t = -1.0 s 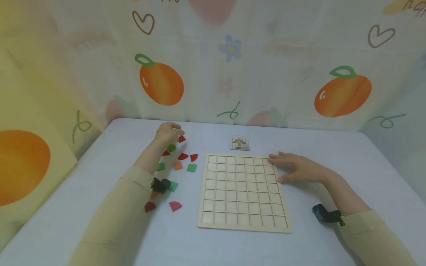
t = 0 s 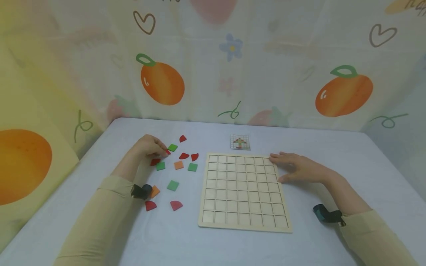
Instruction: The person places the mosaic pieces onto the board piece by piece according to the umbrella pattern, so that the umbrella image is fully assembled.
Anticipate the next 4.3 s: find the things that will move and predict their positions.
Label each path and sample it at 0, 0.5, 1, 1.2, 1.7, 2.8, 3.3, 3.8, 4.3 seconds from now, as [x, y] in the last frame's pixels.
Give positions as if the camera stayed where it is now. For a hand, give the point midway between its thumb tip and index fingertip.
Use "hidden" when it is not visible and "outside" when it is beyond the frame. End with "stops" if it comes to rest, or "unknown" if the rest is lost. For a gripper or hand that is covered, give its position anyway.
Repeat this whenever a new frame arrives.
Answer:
red triangle mosaic piece: [167, 153] [167, 154] [166, 154] [166, 154] [169, 152] [224, 155] [239, 163] [241, 166] [242, 170]
left hand: [163, 152] [165, 150] [163, 152] [163, 151] [166, 148] [220, 151] [236, 160] [237, 163] [239, 165]

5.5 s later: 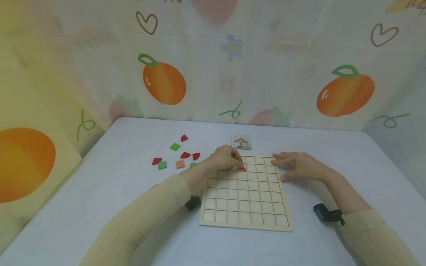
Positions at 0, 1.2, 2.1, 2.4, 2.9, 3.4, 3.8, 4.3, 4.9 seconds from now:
left hand: [238, 164] [173, 139] [161, 144] [157, 151] [156, 157] stops

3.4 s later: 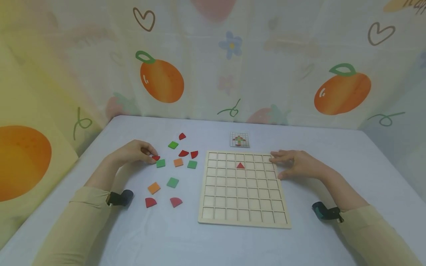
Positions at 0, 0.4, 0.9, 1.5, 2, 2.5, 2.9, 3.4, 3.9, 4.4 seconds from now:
red quarter-circle mosaic piece: [156, 158] [156, 158] [156, 158] [154, 156] [169, 145] [203, 151] [219, 157] [225, 167] [229, 173] [231, 174]
left hand: [153, 158] [154, 158] [154, 157] [153, 156] [167, 147] [202, 152] [218, 159] [225, 167] [229, 169] [233, 169]

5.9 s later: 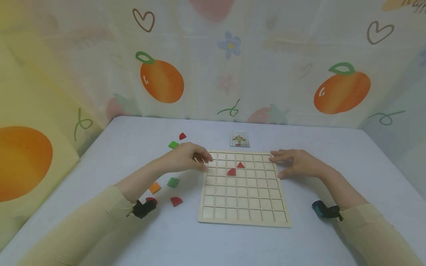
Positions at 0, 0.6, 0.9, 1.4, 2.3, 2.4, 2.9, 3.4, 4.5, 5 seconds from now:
red quarter-circle mosaic piece: [176, 201] [176, 201] [176, 201] [177, 201] [178, 199] [178, 198] [187, 182] [201, 171] [219, 177] [221, 180]
left hand: [206, 166] [179, 190] [178, 198] [177, 202] [176, 200] [176, 198] [186, 182] [201, 169] [219, 174] [221, 176]

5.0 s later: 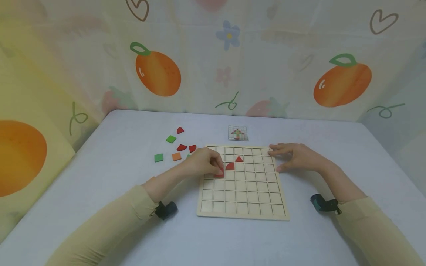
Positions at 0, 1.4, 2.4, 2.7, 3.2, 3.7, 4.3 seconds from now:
left hand: [219, 171] [219, 172] [185, 135] [171, 133] [158, 144] [157, 154] [157, 157]

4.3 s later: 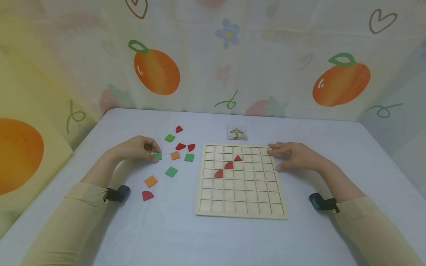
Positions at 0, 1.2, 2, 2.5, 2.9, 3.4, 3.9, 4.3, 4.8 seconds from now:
green square mosaic piece: [157, 156] [160, 153] [205, 151] [229, 159] [238, 163] stops
left hand: [156, 156] [157, 149] [201, 149] [224, 156] [233, 160] stops

